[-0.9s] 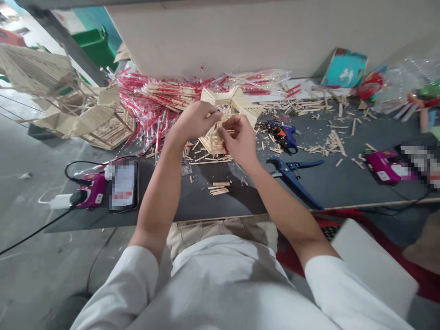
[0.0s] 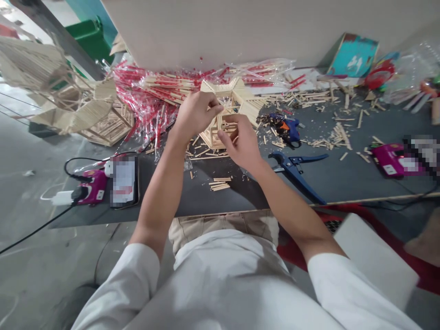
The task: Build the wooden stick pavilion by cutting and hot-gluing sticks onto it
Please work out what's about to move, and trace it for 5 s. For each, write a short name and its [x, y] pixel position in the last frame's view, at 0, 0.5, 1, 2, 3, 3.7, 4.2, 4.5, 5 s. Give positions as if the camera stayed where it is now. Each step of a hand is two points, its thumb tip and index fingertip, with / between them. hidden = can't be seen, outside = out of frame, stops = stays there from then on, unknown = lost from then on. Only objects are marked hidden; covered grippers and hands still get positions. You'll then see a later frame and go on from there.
blue hot glue gun with orange trigger: [288, 126] [288, 126] [288, 126] hidden [285, 86] [252, 93] [250, 96] stops
left hand: [222, 108]/[218, 111] [208, 99]/[204, 105] [213, 110]/[214, 112] [195, 108]/[194, 110] [209, 113]/[213, 108] [213, 120]/[220, 116] stops
right hand: [221, 133]/[224, 122] [228, 130]/[227, 135] [233, 132]/[223, 128] unknown

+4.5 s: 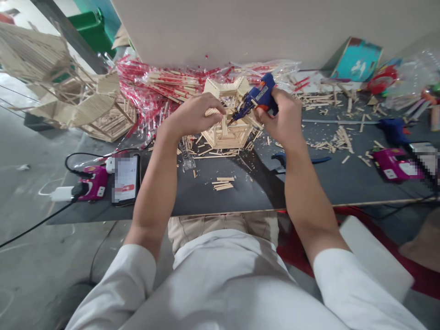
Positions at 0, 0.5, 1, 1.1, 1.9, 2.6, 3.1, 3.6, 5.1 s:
blue hot glue gun with orange trigger: [258, 97] [258, 98] [267, 91] [268, 90] [263, 92] [297, 82] [292, 127] [296, 130] [296, 130]
short wooden stick: hidden hidden hidden hidden hidden hidden [226, 179] [226, 179] [234, 127]
right hand: [254, 110]/[260, 102] [255, 109]/[260, 100] [263, 104]/[268, 94] [264, 103]/[269, 92] [261, 104]/[266, 89] [285, 99]/[291, 92] [287, 131]/[295, 134] [240, 179]/[239, 180] [234, 132]/[239, 137]

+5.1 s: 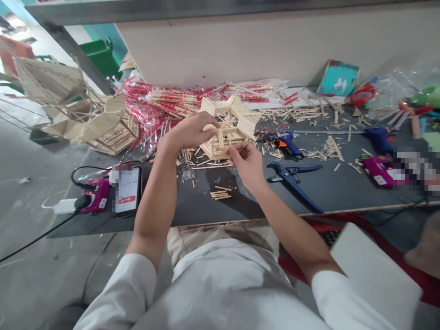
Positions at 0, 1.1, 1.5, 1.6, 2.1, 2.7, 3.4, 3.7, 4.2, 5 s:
left hand: [216, 132]/[221, 129] [215, 133]/[222, 129] [216, 132]/[221, 129] [216, 132]/[221, 129] [217, 130]/[221, 129] [217, 130]/[222, 130] [221, 128]/[221, 131] [225, 126]/[222, 130] [220, 122]/[218, 128] [215, 113]/[214, 125]
right hand: [229, 145]/[234, 149] [222, 145]/[225, 147] [223, 144]/[224, 145] [222, 144]/[224, 145] [222, 141]/[223, 145] [223, 150]/[224, 143] [222, 147]/[223, 141] [221, 149]/[224, 143] [226, 150]/[226, 145] [279, 132]/[284, 133]

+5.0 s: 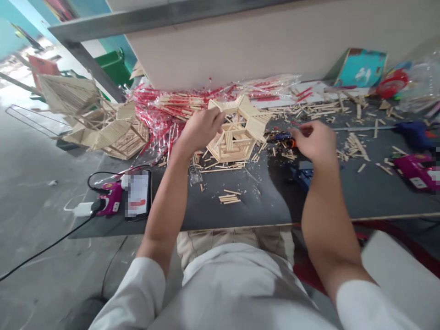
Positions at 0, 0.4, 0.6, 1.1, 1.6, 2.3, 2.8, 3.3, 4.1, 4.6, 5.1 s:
blue hot glue gun with orange trigger: [289, 139] [301, 140] [315, 130] [310, 114] [276, 126] [270, 128] [266, 129] [266, 128] [271, 120] stops
left hand: [223, 115]/[221, 127] [198, 119]/[202, 120] [193, 133]/[191, 136] [200, 146]/[201, 146] [214, 153]/[213, 153] [218, 155]/[219, 153] stops
right hand: [293, 132]/[298, 132] [286, 146]/[303, 141] [296, 139]/[317, 134] [287, 127]/[293, 119] [267, 131]/[274, 118] [268, 132]/[272, 117] [268, 132]/[271, 119] [268, 131]/[271, 118] [270, 127]/[272, 114] stops

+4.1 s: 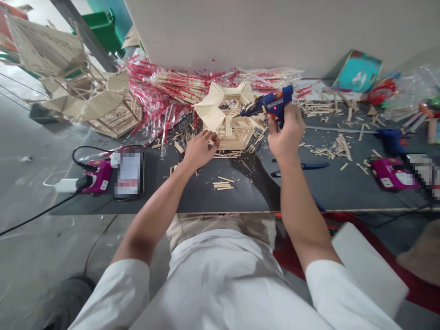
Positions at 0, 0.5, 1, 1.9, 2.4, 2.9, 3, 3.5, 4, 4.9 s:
blue hot glue gun with orange trigger: [274, 104] [273, 102] [273, 103] [308, 119] [302, 135] stops
short wooden stick: [225, 179] [225, 179] [225, 179] [225, 179] [225, 179] [223, 177] [223, 177] [239, 141] [245, 129] [238, 125]
right hand: [269, 116]/[273, 103] [269, 116]/[274, 102] [270, 118]/[274, 102] [294, 128]/[301, 131] [265, 155]/[268, 155] [225, 177]/[226, 177] [224, 177]/[226, 177] [239, 148]/[244, 149] [240, 126]/[242, 134] [237, 128]/[238, 134]

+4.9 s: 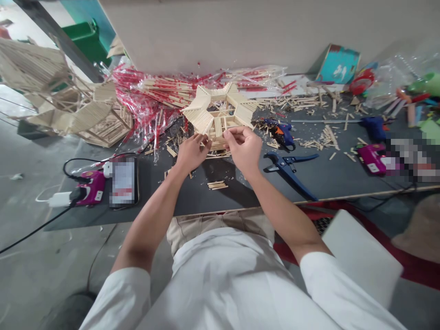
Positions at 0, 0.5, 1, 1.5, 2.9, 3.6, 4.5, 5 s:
right hand: [224, 128]/[226, 134] [221, 129]/[224, 135] [221, 126]/[224, 133] [222, 128]/[223, 132] [219, 121]/[222, 118] [220, 98]/[225, 106] [223, 137]/[226, 140] [221, 138]/[223, 122]

